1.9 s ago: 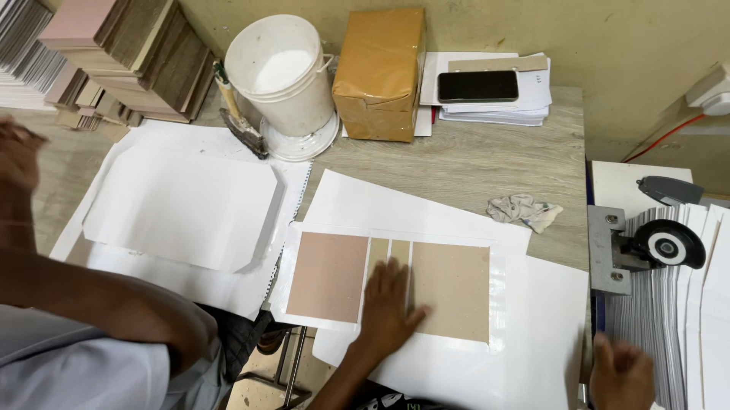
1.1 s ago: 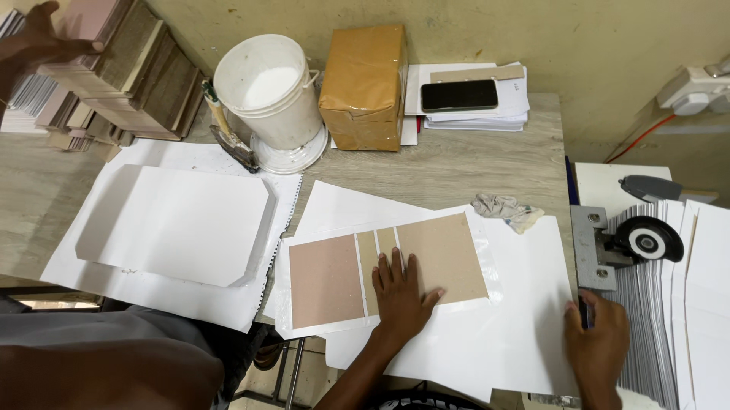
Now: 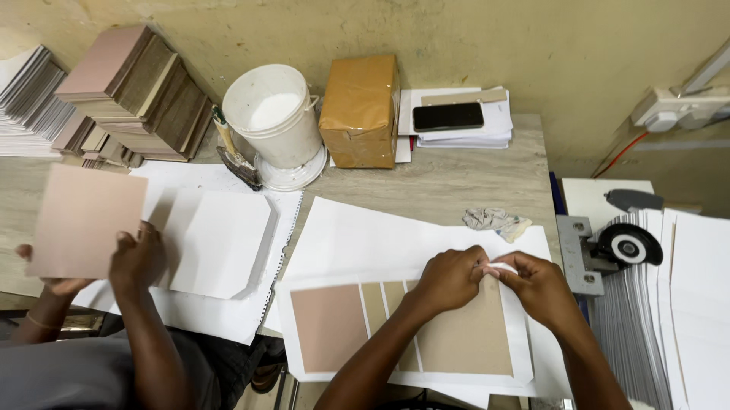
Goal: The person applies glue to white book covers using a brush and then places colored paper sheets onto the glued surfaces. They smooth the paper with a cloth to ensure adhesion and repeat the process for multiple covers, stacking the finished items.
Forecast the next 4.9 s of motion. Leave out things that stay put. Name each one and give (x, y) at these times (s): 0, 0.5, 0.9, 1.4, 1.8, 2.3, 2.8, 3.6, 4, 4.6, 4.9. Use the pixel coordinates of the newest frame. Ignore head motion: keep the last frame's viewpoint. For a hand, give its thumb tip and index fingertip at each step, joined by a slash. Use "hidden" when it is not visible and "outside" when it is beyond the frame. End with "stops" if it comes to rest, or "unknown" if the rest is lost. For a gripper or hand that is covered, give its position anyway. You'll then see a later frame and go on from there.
white book cover with pink and tan boards: (399, 328) (398, 347) (392, 347) (387, 347) (378, 331) (376, 328) (374, 324) (390, 298) (379, 288) (376, 297) (378, 295)
crumpled grey cloth: (496, 223) (496, 223) (496, 223) (496, 223) (496, 223) (496, 223) (496, 223) (496, 223) (496, 223) (497, 284) (479, 267)
left hand: (482, 271)/(482, 276) (487, 286)/(475, 299) (469, 274)/(466, 287) (455, 272)/(463, 275) (419, 245)/(401, 250) (406, 230)/(390, 247) (400, 224)/(381, 239) (420, 245)/(435, 225) (448, 274)/(469, 249) (453, 272)/(455, 258) (449, 259)/(442, 232)
right hand: (500, 276)/(502, 258) (498, 289)/(492, 293) (479, 291)/(469, 275) (470, 277)/(468, 281) (512, 309)/(495, 315) (492, 321)/(482, 335) (486, 312)/(477, 331) (492, 285)/(483, 287) (465, 294)/(486, 267) (477, 290)/(474, 288) (472, 274)/(471, 274)

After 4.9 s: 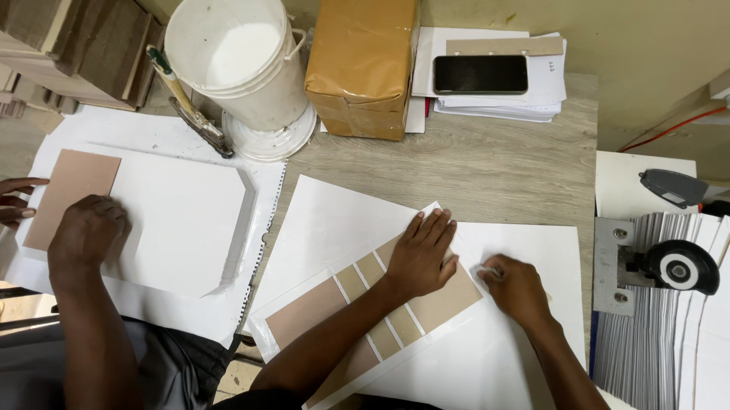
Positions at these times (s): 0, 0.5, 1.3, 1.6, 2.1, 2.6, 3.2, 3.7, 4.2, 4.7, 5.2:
white book cover with pink and tan boards: (374, 303) (374, 306) (377, 307) (373, 312) (366, 314) (380, 331) (401, 315) (404, 311) (405, 315) (388, 302) (297, 380)
crumpled grey cloth: (493, 273) (455, 223) (471, 248) (514, 318) (550, 257) stops
left hand: (460, 268)/(454, 231) (432, 252)/(437, 245) (424, 251)/(432, 251) (403, 259)/(419, 256) (271, 364)/(247, 356) (276, 357)/(274, 331) (286, 314)/(291, 313) (288, 300)/(296, 312) (282, 313)/(288, 322) (292, 392)/(301, 381) (129, 355)/(164, 368)
right hand: (483, 279)/(482, 277) (450, 233)/(449, 231) (466, 256)/(466, 256) (515, 328)/(518, 335) (439, 277)/(439, 257) (290, 311)/(300, 313) (304, 302)/(316, 303) (304, 302)/(314, 302) (304, 303)/(316, 303) (295, 269)/(303, 269) (399, 278)/(403, 306)

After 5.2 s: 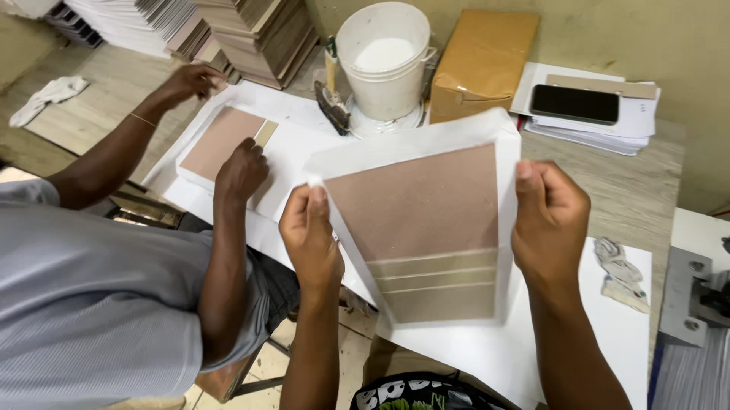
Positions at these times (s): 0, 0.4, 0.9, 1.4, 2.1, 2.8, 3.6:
white book cover with pink and tan boards: (424, 241) (430, 290) (444, 331) (435, 330) (448, 309) (457, 293) (456, 288)
crumpled grey cloth: (620, 273) (620, 273) (620, 273) (620, 273) (620, 273) (620, 273) (530, 240)
left hand: (319, 195)/(329, 218) (504, 233)/(496, 245) (529, 297)/(528, 308) (528, 290)/(531, 302) (511, 232)/(512, 243) (503, 242)/(517, 224) (524, 276)/(538, 264)
right hand: (522, 175)/(514, 206) (582, 321)/(573, 307) (555, 303)/(545, 301) (539, 309)/(529, 291) (591, 298)/(571, 292) (572, 292)/(568, 291) (553, 259)/(559, 251)

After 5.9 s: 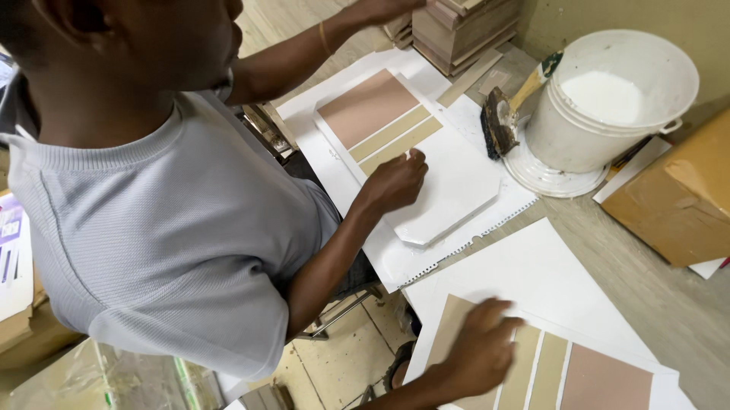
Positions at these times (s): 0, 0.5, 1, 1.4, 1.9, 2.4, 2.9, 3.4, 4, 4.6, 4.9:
white book cover with pink and tan boards: hidden (538, 371) outside outside outside (552, 399) (554, 407) stops
crumpled grey cloth: hidden hidden outside outside (616, 409) (588, 324) outside outside (572, 390) (600, 370) (610, 360)
left hand: (519, 360)/(533, 338) (432, 339)/(428, 317) (471, 331)/(492, 337) (495, 327)/(513, 310) (502, 292)/(524, 284) (526, 303)/(527, 285) stops

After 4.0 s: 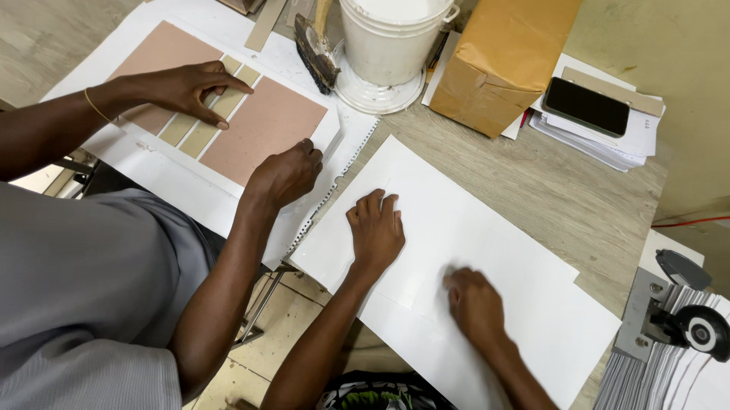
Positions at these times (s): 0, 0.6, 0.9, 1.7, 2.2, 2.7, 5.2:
white book cover with pink and tan boards: (449, 296) (448, 297) (447, 297) (453, 299) (453, 303) (467, 307) hidden
crumpled grey cloth: (454, 277) (468, 250) (472, 239) (491, 267) (475, 323) (614, 300) (623, 267)
left hand: (397, 220)/(397, 207) (395, 222)/(396, 210) (397, 222)/(397, 211) (396, 222)/(396, 208) (397, 223)/(397, 209) (381, 222)/(380, 206) (453, 295)/(452, 262)
right hand: (461, 295)/(454, 290) (467, 262)/(462, 256) (473, 251)/(472, 244) (485, 278)/(491, 284) (472, 320)/(476, 327) (581, 334)/(595, 318) unknown

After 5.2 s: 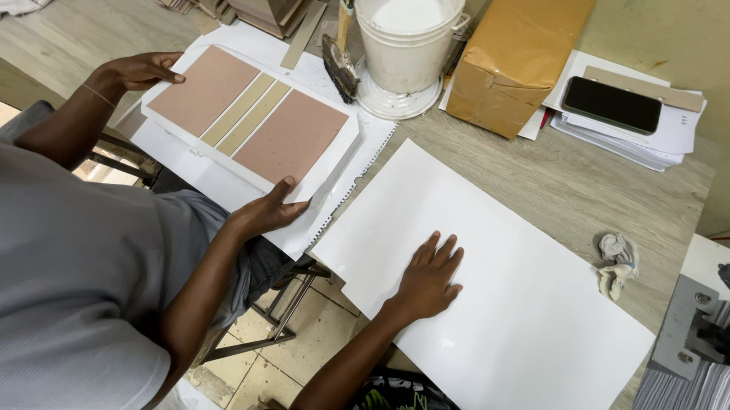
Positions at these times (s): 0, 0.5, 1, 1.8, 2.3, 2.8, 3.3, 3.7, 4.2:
white book cover with two pink boards: hidden hidden hidden (467, 263) (458, 258) (464, 255) (466, 255) (459, 252) (452, 257)
left hand: (461, 292)/(461, 261) (459, 285)/(460, 256) (516, 296)/(547, 315) (500, 317)/(503, 287) (446, 409)/(462, 390) (437, 383)/(460, 375) (457, 373)/(470, 360) (468, 369)/(478, 339) (534, 269)/(557, 238)

